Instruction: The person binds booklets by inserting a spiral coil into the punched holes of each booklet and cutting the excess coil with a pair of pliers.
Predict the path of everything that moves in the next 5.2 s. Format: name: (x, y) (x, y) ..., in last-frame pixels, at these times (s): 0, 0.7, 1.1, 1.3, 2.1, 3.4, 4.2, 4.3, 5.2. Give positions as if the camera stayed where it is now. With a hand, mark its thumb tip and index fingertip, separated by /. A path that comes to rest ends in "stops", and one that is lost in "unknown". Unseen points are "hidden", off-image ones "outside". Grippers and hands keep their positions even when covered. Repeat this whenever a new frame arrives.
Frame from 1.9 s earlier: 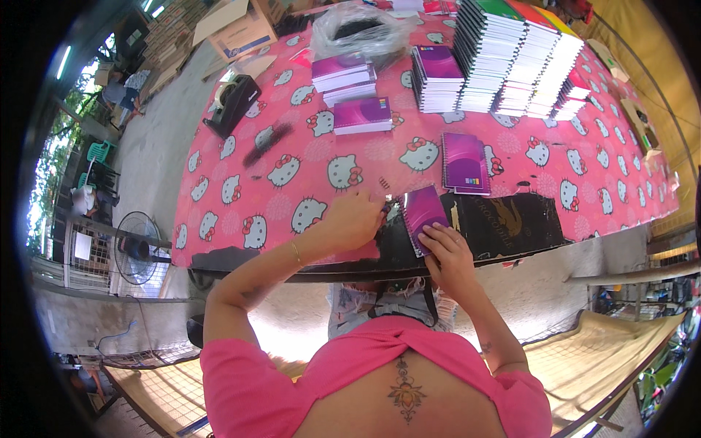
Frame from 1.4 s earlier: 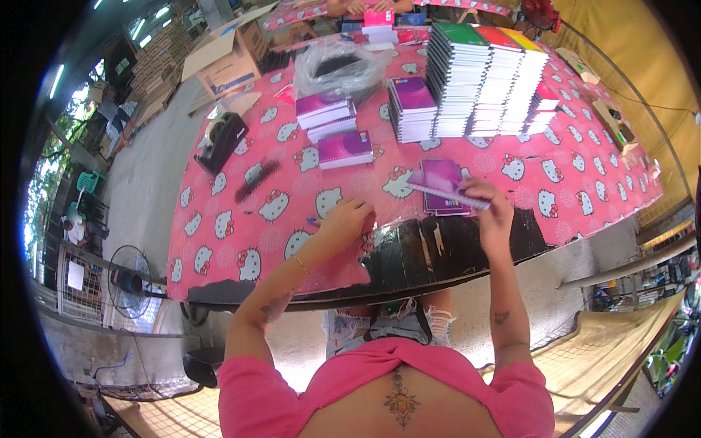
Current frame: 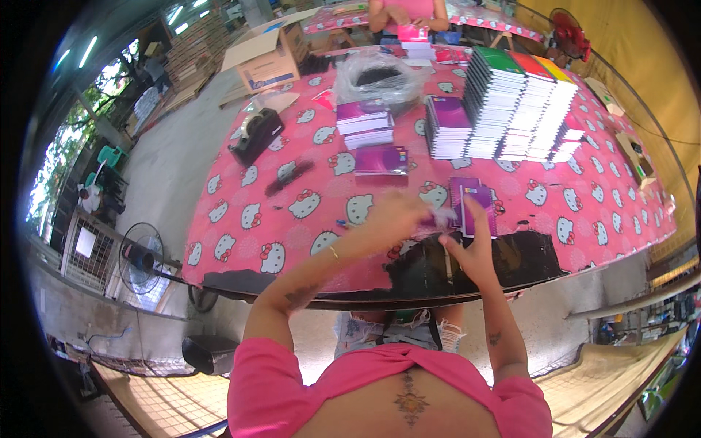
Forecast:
purple booklet: (434, 218) (428, 246) (431, 247) (431, 247) (431, 248) (445, 257) (441, 255) (423, 247) (445, 262)
black spiral coil: hidden hidden (386, 235) (385, 234) (397, 227) (432, 235) (427, 239) (424, 236) (438, 247)
left hand: (410, 211)/(422, 203) (341, 192)/(342, 183) (390, 240)/(391, 232) (388, 234)/(388, 227) (404, 240)/(405, 226) (439, 256)/(425, 209) (452, 273)/(446, 230) (447, 292)/(446, 251) (445, 259)/(447, 247)
right hand: (452, 232)/(467, 205) (440, 254)/(437, 239) (439, 258)/(434, 244) (439, 257)/(434, 242) (438, 256)/(434, 243) (438, 260)/(433, 243) (437, 261)/(433, 242) (436, 262)/(433, 243) (459, 256)/(461, 251)

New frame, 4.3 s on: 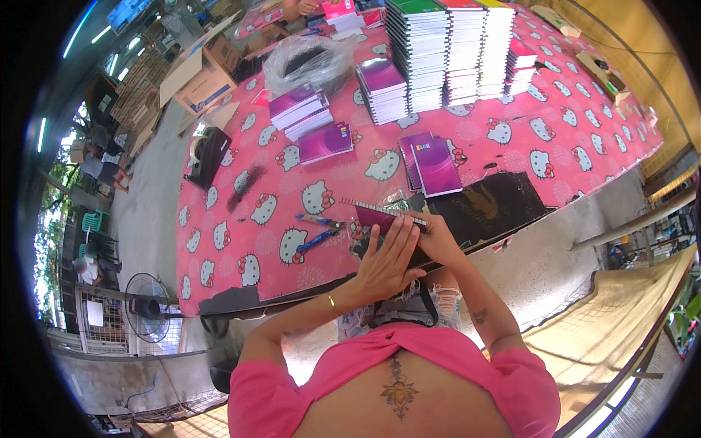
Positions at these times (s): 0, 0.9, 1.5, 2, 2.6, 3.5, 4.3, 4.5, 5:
blue-handled pliers: (323, 229) (323, 229) (323, 232) (352, 234) (347, 235) (303, 221) stops
purple booklet: (386, 219) (407, 231) (398, 219) (400, 218) (398, 219) (422, 161) stops
black spiral coil: (378, 209) (395, 218) (381, 226) (383, 226) (384, 230) (401, 165) stops
left hand: (424, 260)/(411, 217) (412, 226)/(410, 213) (331, 237)/(325, 212) (355, 215)/(364, 228) (357, 220)/(361, 229) (351, 163)/(345, 152) (280, 49)/(278, 37) (260, 27)/(258, 27) (328, 156)/(327, 144)
right hand: (407, 230)/(399, 211) (426, 220)/(427, 214) (415, 250)/(400, 231) (414, 253)/(401, 233) (414, 253)/(400, 232) (412, 238)/(410, 217) (413, 236)/(411, 225) stops

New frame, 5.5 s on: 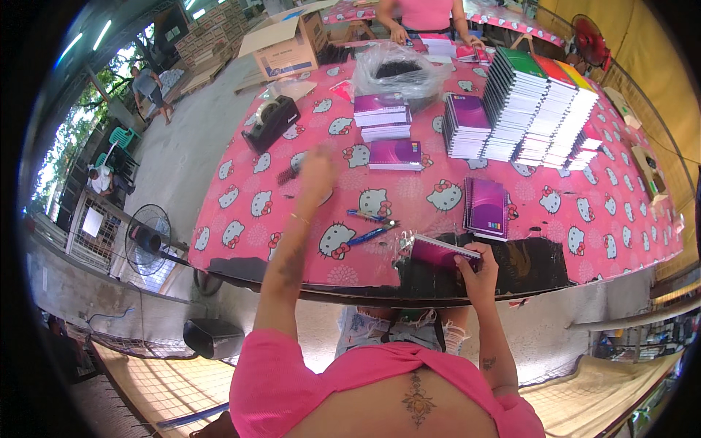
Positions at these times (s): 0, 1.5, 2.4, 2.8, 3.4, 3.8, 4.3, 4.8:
black spiral coil: (310, 188) (394, 234) (394, 226) (403, 227) (416, 217) (434, 238) (440, 245) (425, 239)
left hand: (327, 170)/(326, 158) (400, 236)/(400, 233) (405, 231)/(401, 227) (415, 240)/(413, 227) (434, 273)/(425, 228) (446, 253)/(433, 204) (446, 272)/(447, 236) (450, 275)/(443, 227)
right hand: (449, 260)/(459, 248) (445, 255)/(443, 243) (445, 254)/(443, 242) (445, 253)/(442, 242) (448, 253)/(447, 240) (441, 260)/(441, 246) (447, 254)/(446, 242) (437, 261)/(435, 244)

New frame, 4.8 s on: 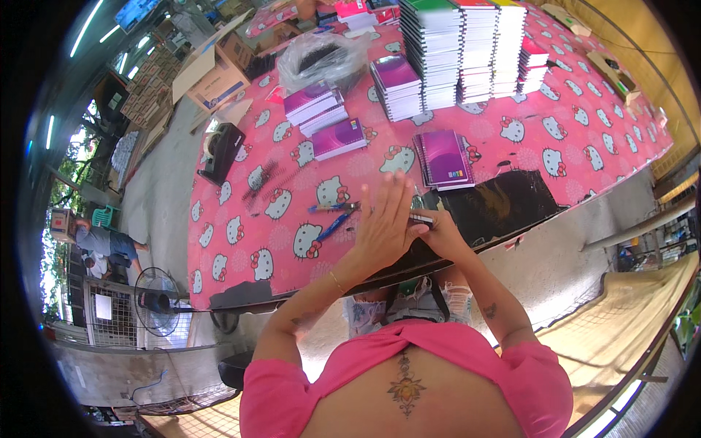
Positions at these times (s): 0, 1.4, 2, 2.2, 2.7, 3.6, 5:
blue-handled pliers: (335, 216) (335, 216) (336, 208) (369, 238) (366, 234) (329, 221) (329, 221)
purple booklet: (416, 221) (426, 225) (414, 218) (415, 219) (415, 219) hidden (448, 153)
black spiral coil: (389, 210) (413, 216) (397, 222) (396, 223) (401, 229) hidden (431, 157)
left hand: (426, 238)/(404, 193) (420, 228)/(425, 215) (341, 221)/(335, 199) (366, 220)/(375, 230) (368, 216)/(374, 228) (337, 187)/(335, 178) (335, 153)/(339, 140)
right hand: (412, 228)/(405, 211) (432, 218)/(433, 214) (425, 253)/(411, 232) stops

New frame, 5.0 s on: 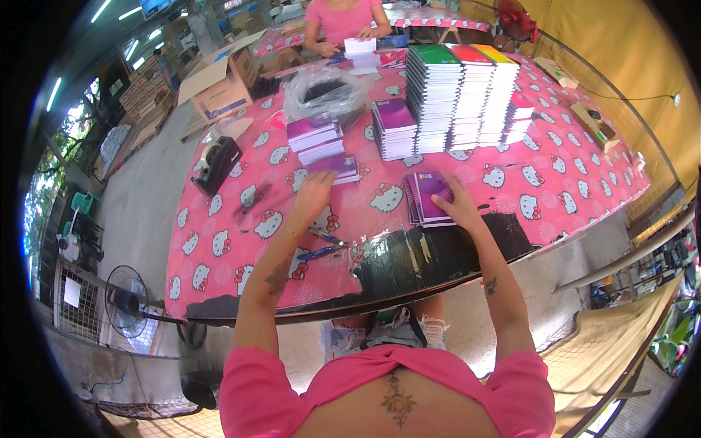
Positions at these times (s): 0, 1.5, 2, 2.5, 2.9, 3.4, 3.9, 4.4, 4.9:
purple booklet: (333, 168) (398, 249) (398, 250) (399, 251) (398, 259) (407, 253) (409, 255) (415, 259) (405, 251)
black spiral coil: hidden (352, 235) (358, 232) (357, 223) (382, 240) (384, 242) (373, 239) (395, 248) (402, 246)
left hand: (332, 184)/(337, 172) (359, 241)/(361, 226) (376, 246)/(374, 222) (392, 272)/(378, 231) (397, 268)/(382, 225) (410, 272)/(406, 230) (413, 264)/(411, 237) (412, 258)/(411, 245) (382, 250)/(380, 231)
right hand: (433, 200)/(443, 173) (409, 255)/(402, 243) (407, 255)/(402, 243) (406, 255)/(400, 243) (402, 261)/(394, 246) (405, 259)/(398, 244) (403, 265)/(400, 249) (427, 255)/(426, 248) (421, 265)/(416, 247)

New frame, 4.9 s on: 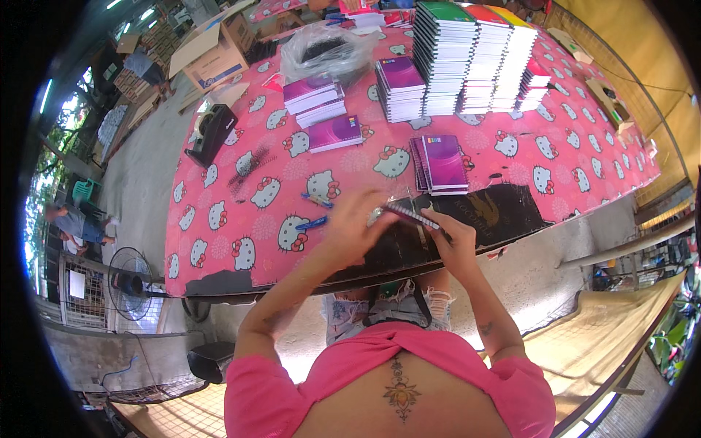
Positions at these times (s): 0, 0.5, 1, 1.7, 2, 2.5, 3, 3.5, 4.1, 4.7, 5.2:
blue-handled pliers: (319, 212) (350, 228) (356, 230) (347, 214) (307, 213) stops
purple booklet: (411, 219) (403, 219) (403, 219) (405, 218) (411, 176) (440, 160) stops
purple booklet: (334, 132) (334, 132) (334, 132) (334, 132) (334, 132) (334, 132) (334, 132) (415, 219) (408, 215) stops
black spiral coil: (407, 214) (385, 225) (384, 225) (393, 231) (405, 182) (422, 163) stops
black spiral coil: hidden hidden hidden hidden hidden hidden hidden (254, 162) (352, 206) (358, 203) (367, 201)
left hand: (386, 218)/(384, 197) (345, 213)/(352, 218) (356, 218)/(360, 231) (348, 223)/(348, 215) (345, 182)/(345, 169) (311, 29)/(305, 16) (332, 159)/(338, 142) (260, 162)/(256, 151) (351, 210)/(353, 201) (367, 208)/(367, 198) (376, 212)/(376, 197)
right hand: (428, 235)/(422, 215) (418, 252)/(410, 235) (417, 252)/(408, 236) (419, 250)/(410, 234) (433, 213)/(428, 191) (406, 227)/(406, 209) (406, 225)/(403, 209) (426, 223)/(435, 205) (418, 221)/(413, 209) stops

